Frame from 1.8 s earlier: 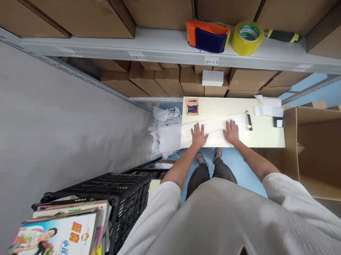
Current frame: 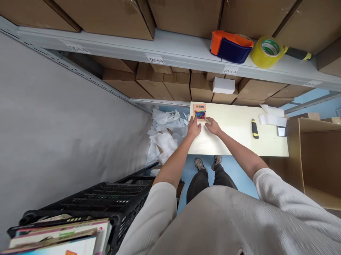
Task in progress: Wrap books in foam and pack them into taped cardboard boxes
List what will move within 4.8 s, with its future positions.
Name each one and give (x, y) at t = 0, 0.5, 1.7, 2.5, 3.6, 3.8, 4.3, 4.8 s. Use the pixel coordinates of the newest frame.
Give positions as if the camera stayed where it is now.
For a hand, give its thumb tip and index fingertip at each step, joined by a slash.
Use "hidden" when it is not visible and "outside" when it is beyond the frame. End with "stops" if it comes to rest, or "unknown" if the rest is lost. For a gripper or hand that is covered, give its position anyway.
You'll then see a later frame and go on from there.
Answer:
small orange book: (200, 113) (200, 113) (233, 136) (234, 137) (233, 137) stops
left hand: (200, 124)/(197, 116) (196, 119)/(197, 115) (228, 145)/(229, 137) (228, 145)/(231, 138) (229, 148)/(232, 140) (230, 147)/(232, 140) (228, 145)/(231, 139) (228, 140)/(229, 134)
right hand: (206, 123)/(205, 118) (206, 121)/(205, 117) (236, 142)/(234, 140) (242, 140)/(243, 140) (237, 134)/(233, 127) (237, 134)/(235, 126) (236, 137)/(237, 136) (230, 135)/(234, 134)

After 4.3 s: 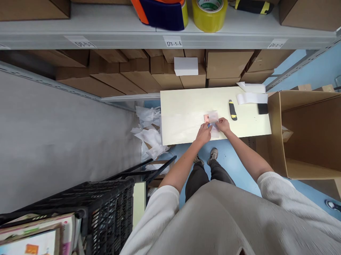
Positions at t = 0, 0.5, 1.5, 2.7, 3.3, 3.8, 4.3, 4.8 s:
white foam sheet: (188, 127) (186, 127) (180, 127) (184, 121) (184, 121) (180, 122) stops
small orange book: (211, 123) (207, 121) (198, 124) (215, 115) stops
black and yellow utility knife: (233, 110) (233, 110) (233, 110) (232, 108) (221, 106) (208, 111) (204, 114) (202, 115)
left hand: (209, 133)/(212, 126) (207, 127)/(207, 121) (194, 130)/(194, 123) (212, 125)/(213, 118) (202, 123)/(205, 118) (197, 125)/(201, 120) (199, 120)/(202, 112) (198, 120)/(202, 111)
right hand: (216, 123)/(218, 122) (208, 122)/(212, 120) (206, 126)/(204, 124) (228, 113)/(231, 109) (222, 109)/(220, 108) (208, 113)/(210, 115) (206, 118)/(207, 118) (203, 120)/(205, 119)

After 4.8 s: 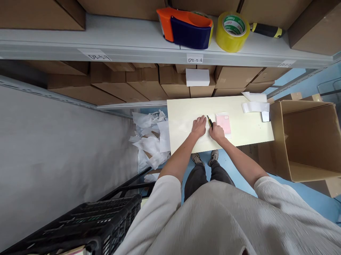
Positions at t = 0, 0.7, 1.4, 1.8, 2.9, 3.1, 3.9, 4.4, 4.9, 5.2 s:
black and yellow utility knife: (211, 124) (210, 124) (211, 130) (212, 135) (214, 146) (215, 146) (216, 152) (223, 136) (224, 129) (226, 127)
left hand: (204, 128)/(208, 119) (205, 127)/(207, 117) (204, 126)/(206, 117) (205, 127)/(206, 122) (208, 138)/(205, 126) (207, 139)/(205, 127) (207, 138)/(206, 126) (207, 138)/(205, 127) stops
right hand: (210, 128)/(211, 127) (210, 128)/(212, 127) (212, 135)/(213, 134) (213, 140)/(214, 139) (215, 150)/(216, 149) (215, 151)/(216, 150) (217, 156)/(217, 155) (222, 138)/(222, 138) (223, 131)/(222, 131) (224, 132)/(224, 127)

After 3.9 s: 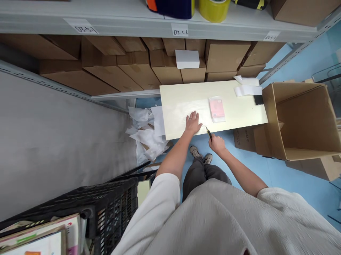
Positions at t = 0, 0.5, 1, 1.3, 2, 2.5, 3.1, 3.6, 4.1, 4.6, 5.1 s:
white foam sheet: (180, 117) (182, 118) (180, 118) (180, 119) (179, 119) (177, 118) (179, 117) (178, 120) (175, 120) (176, 119) (170, 120)
black and yellow utility knife: (210, 135) (215, 117) (216, 110) (218, 108) (254, 33) (241, 24) (250, 18) stops
left hand: (201, 123)/(199, 112) (201, 124)/(199, 114) (200, 125)/(198, 115) (199, 125)/(197, 116) (197, 121)/(195, 115) (196, 122)/(194, 115) (196, 116)/(194, 109) (199, 112)/(195, 103) (197, 112)/(192, 104) (193, 113)/(187, 106) (178, 119)/(180, 119)
right hand: (211, 140)/(212, 139) (215, 119)/(215, 121) (215, 113)/(215, 114) (216, 114)/(216, 110) (252, 46)/(252, 34) (244, 30)/(241, 25) (217, 93)/(210, 90) (203, 111)/(202, 103) (204, 111)/(203, 103) (205, 110)/(203, 101) (198, 116)/(193, 111)

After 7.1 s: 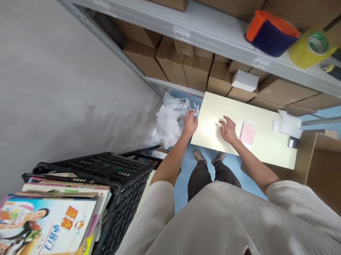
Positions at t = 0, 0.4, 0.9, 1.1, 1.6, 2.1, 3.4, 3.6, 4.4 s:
small orange book: (248, 134) (247, 134) (246, 133) (245, 132) (232, 130) (225, 127) (212, 109) (212, 109) (217, 115)
left hand: (195, 117)/(198, 113) (232, 127)/(236, 125) (238, 136)/(240, 131) (236, 133)/(238, 131) (223, 128)/(224, 125) (218, 131)/(219, 126) (205, 118)/(207, 112) (205, 122)/(207, 115) (188, 169)/(187, 159)
right hand: (221, 128)/(218, 121) (245, 134)/(244, 129) (249, 134)/(249, 131) (251, 132)/(249, 128) (240, 135)/(238, 132) (230, 133)/(229, 131) (218, 117)/(217, 115) (218, 121)/(217, 118) (193, 157)/(188, 152)

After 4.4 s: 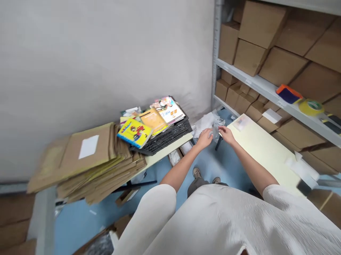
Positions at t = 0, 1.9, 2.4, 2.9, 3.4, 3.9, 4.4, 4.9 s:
flattened cardboard box with white label: (75, 154) (43, 168) (11, 167) (92, 132) (194, 120) (245, 130) (261, 139) (261, 146)
left hand: (212, 135)/(214, 130) (73, 167)/(48, 166) (50, 165)/(6, 163) (99, 135)/(81, 125) (183, 122)/(175, 109) (230, 129)/(228, 117) (243, 141)/(245, 129) (241, 145)/(242, 136)
right hand: (218, 130)/(217, 128) (103, 149)/(108, 142) (96, 142)/(100, 136) (152, 125)/(152, 120) (223, 125)/(223, 121) (263, 145)/(263, 142) (271, 159)/(271, 157) (266, 164)/(266, 163)

